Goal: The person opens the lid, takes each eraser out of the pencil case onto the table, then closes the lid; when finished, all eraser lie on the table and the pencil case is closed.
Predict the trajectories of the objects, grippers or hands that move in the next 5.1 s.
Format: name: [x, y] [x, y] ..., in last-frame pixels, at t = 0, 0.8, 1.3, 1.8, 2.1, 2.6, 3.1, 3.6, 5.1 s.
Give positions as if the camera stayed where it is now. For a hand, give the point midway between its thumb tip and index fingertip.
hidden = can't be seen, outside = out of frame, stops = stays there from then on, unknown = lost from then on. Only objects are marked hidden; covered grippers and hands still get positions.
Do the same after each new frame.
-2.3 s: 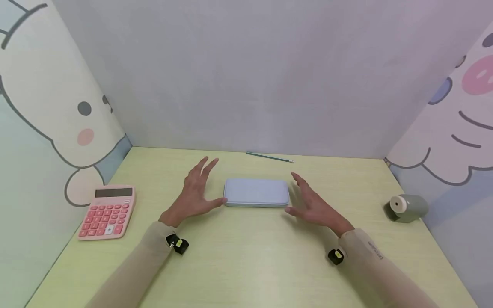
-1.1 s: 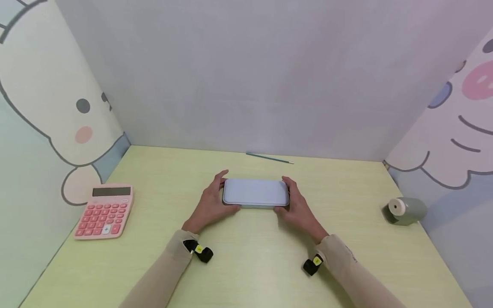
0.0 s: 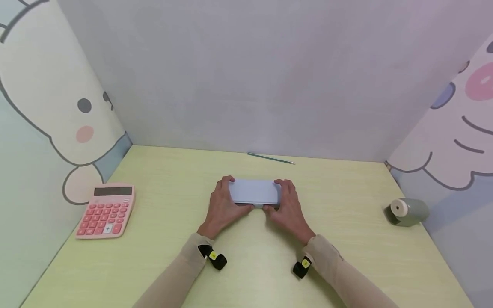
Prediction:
light pink eraser: hidden hidden [276, 189] [276, 189] [276, 189] [276, 189] [278, 189] [287, 185] hidden
left hand: [243, 194] [232, 187] [235, 187] [234, 185] [235, 186] [236, 188] [237, 190] [236, 190] [233, 190]
right hand: [271, 196] [281, 188] [284, 167] [289, 168] [288, 181] [281, 191] [283, 191] [294, 185] [271, 190]

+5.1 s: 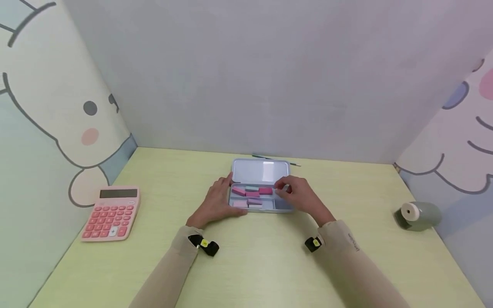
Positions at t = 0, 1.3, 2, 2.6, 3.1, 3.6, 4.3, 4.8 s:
purple eraser: [255, 202] [277, 188] [314, 185] [318, 187] [322, 188] stops
right hand: [276, 192] [281, 189] [318, 184] [320, 184] [288, 182] [254, 189] [249, 190] [258, 187]

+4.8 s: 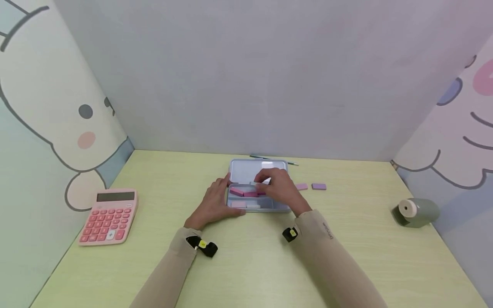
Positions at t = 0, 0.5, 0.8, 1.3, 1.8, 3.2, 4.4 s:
light blue eraser: [257, 186] [294, 189] [302, 191] [302, 196] stops
bright pink eraser: [236, 192] [236, 192] [236, 192] [236, 192] [236, 192] [236, 191] [288, 187]
right hand: [256, 187] [292, 190] [306, 196] [309, 200] [304, 197] [236, 194] [292, 191]

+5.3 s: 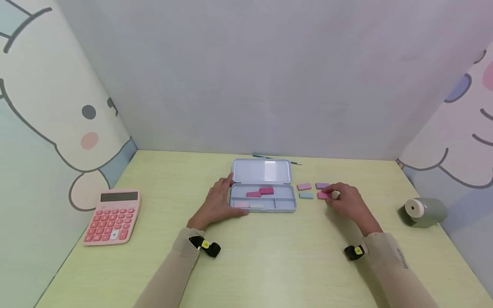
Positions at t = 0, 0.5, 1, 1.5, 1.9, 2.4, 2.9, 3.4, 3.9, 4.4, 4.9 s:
dark pink eraser: [267, 191] [267, 191] [267, 191] [266, 190] [266, 190] [284, 188] [307, 199] [307, 203] stops
right hand: [328, 199] [318, 193] [285, 189] [270, 192] [270, 194] [290, 191] [315, 202] [312, 208] [305, 198] [271, 192] [258, 195]

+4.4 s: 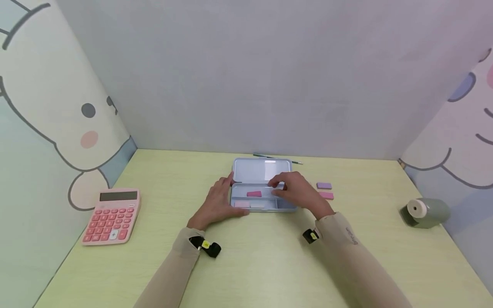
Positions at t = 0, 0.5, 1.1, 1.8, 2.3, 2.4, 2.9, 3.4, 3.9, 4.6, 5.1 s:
magenta pink eraser: [254, 194] [254, 194] [254, 193] [261, 191] [285, 193] [292, 193] [320, 202] [326, 203] stops
right hand: [272, 192] [259, 195] [256, 194] [264, 192] [288, 195] [295, 196] [323, 203] [333, 207] [328, 205] [277, 198] [260, 207]

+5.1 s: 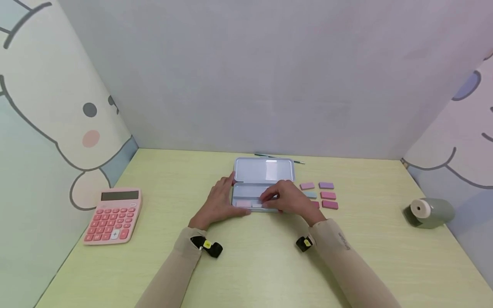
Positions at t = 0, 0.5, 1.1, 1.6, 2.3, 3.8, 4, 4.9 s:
white eraser: [258, 204] [258, 205] [257, 204] [258, 204] [290, 202] [313, 214] [313, 214] hidden
right hand: [262, 207] [260, 204] [261, 205] [260, 202] [295, 197] [319, 213] [318, 213] [277, 204]

